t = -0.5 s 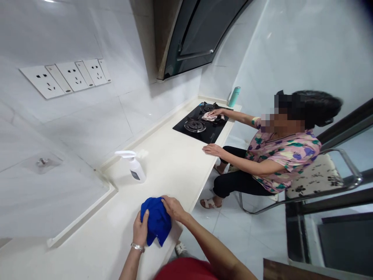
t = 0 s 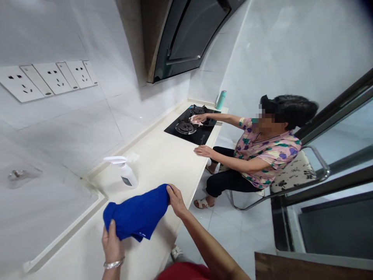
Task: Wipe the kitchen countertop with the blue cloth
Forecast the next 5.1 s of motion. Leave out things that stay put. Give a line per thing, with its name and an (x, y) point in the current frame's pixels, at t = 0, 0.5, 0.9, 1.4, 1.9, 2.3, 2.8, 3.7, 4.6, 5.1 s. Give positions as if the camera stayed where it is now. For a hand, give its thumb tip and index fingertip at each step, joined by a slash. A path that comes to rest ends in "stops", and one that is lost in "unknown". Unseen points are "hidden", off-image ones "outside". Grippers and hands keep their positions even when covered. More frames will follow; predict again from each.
blue cloth: (138, 213) (133, 234) (133, 233) (134, 235) (133, 250) (102, 238) (115, 264) (113, 256) (113, 257) (116, 253)
right hand: (167, 185)/(162, 189) (166, 221)/(163, 216) (149, 215)/(142, 205) (139, 210)/(138, 198) (131, 221)/(129, 220) (135, 227)/(125, 227) (146, 246)/(139, 245) (139, 229)/(140, 227) (113, 271)/(106, 263) (164, 224)/(160, 223)

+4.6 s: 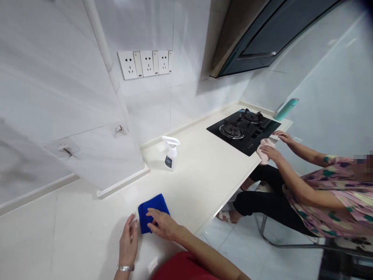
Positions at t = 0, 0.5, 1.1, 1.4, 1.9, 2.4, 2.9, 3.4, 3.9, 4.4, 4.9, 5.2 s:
blue cloth: (153, 213) (153, 212) (127, 219) (88, 238) (84, 226) (84, 187) (81, 200) (119, 222) (147, 201) (150, 212) outside outside
left hand: (136, 224)/(133, 215) (168, 216)/(165, 202) (136, 228)/(140, 209) (96, 249)/(98, 231) (99, 223)/(92, 215) (94, 185)/(94, 179) (94, 196)/(91, 190) (133, 220)/(126, 209) (159, 202)/(153, 193) (160, 215)/(155, 203) outside/(119, 271) outside
right hand: (152, 223)/(148, 215) (196, 210)/(192, 207) (196, 210)/(192, 206) (195, 212)/(193, 208) (195, 212)/(195, 208) (192, 214)/(191, 211) (193, 213)/(189, 209) (211, 191)/(211, 179) (216, 208)/(212, 200) (198, 212)/(192, 206) stops

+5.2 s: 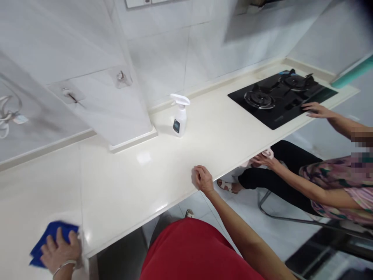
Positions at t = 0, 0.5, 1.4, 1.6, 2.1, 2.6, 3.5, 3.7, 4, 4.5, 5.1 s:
blue cloth: (55, 244) (112, 212) (178, 177) (145, 181) (65, 213) (96, 164) (97, 154) (97, 162) (127, 174) (171, 163) (170, 164)
left hand: (73, 231)/(60, 229) (125, 213)/(119, 203) (187, 189)/(189, 177) (156, 188)/(154, 176) (82, 201)/(70, 202) (106, 161)/(102, 155) (103, 153)/(102, 147) (105, 162)/(103, 154) (136, 178)/(136, 167) (176, 170)/(183, 160) (176, 172)/(181, 161)
right hand: (197, 174)/(193, 170) (197, 174)/(193, 169) (199, 172)/(195, 168) (199, 173)/(195, 169) (198, 173)/(194, 170) (198, 175)/(195, 172) (199, 175)/(197, 171) (199, 174)/(196, 170) (200, 174)/(196, 169) (193, 152)/(195, 145) (174, 127)/(179, 124)

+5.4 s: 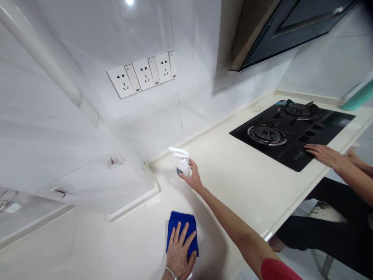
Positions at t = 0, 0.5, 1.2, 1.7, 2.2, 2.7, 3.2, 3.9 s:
white spray bottle: (183, 165) (180, 165) (158, 254) outside outside outside outside outside
left hand: (190, 251)/(194, 233) (180, 256)/(183, 241) (174, 263)/(148, 246) outside outside outside outside outside
right hand: (180, 174)/(189, 160) (176, 171)/(179, 165) (148, 248)/(151, 240) outside outside outside outside outside

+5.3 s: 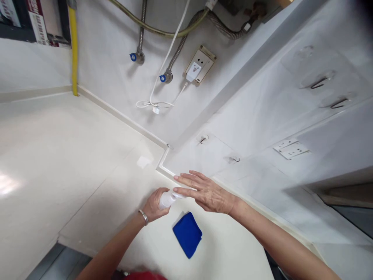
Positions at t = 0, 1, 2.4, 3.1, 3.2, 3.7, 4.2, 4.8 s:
white spray bottle: (168, 199) (168, 198) (172, 200) (169, 202) (169, 202) (169, 201) (169, 204) (170, 206)
left hand: (167, 206)/(169, 192) (168, 207)/(169, 193) (173, 207)/(168, 186) (179, 201)/(180, 192) (179, 201)/(179, 193) (179, 201)/(179, 197) (180, 205)/(180, 200) (186, 211)/(184, 208)
right hand: (192, 196)/(174, 190) (166, 184)/(170, 170) unknown

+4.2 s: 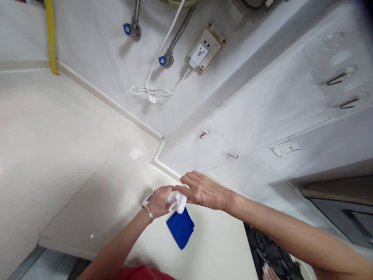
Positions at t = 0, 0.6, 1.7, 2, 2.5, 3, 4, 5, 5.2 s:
white spray bottle: (166, 201) (166, 203) (164, 195) (164, 193) (167, 192) stops
left hand: (176, 201)/(176, 196) (182, 208)/(179, 204) (172, 197)/(175, 196) (172, 196)/(176, 195) (178, 196)/(176, 193) (178, 194)/(177, 192) (180, 194)/(180, 187) (181, 195)/(180, 192) (182, 194)/(181, 191)
right hand: (183, 198)/(177, 190) (183, 214)/(188, 206) (173, 197)/(184, 201) (173, 196)/(185, 203) (174, 200)/(181, 196) (182, 192)/(191, 196) (181, 195)/(183, 189) (175, 198)/(184, 193) (175, 195)/(183, 192)

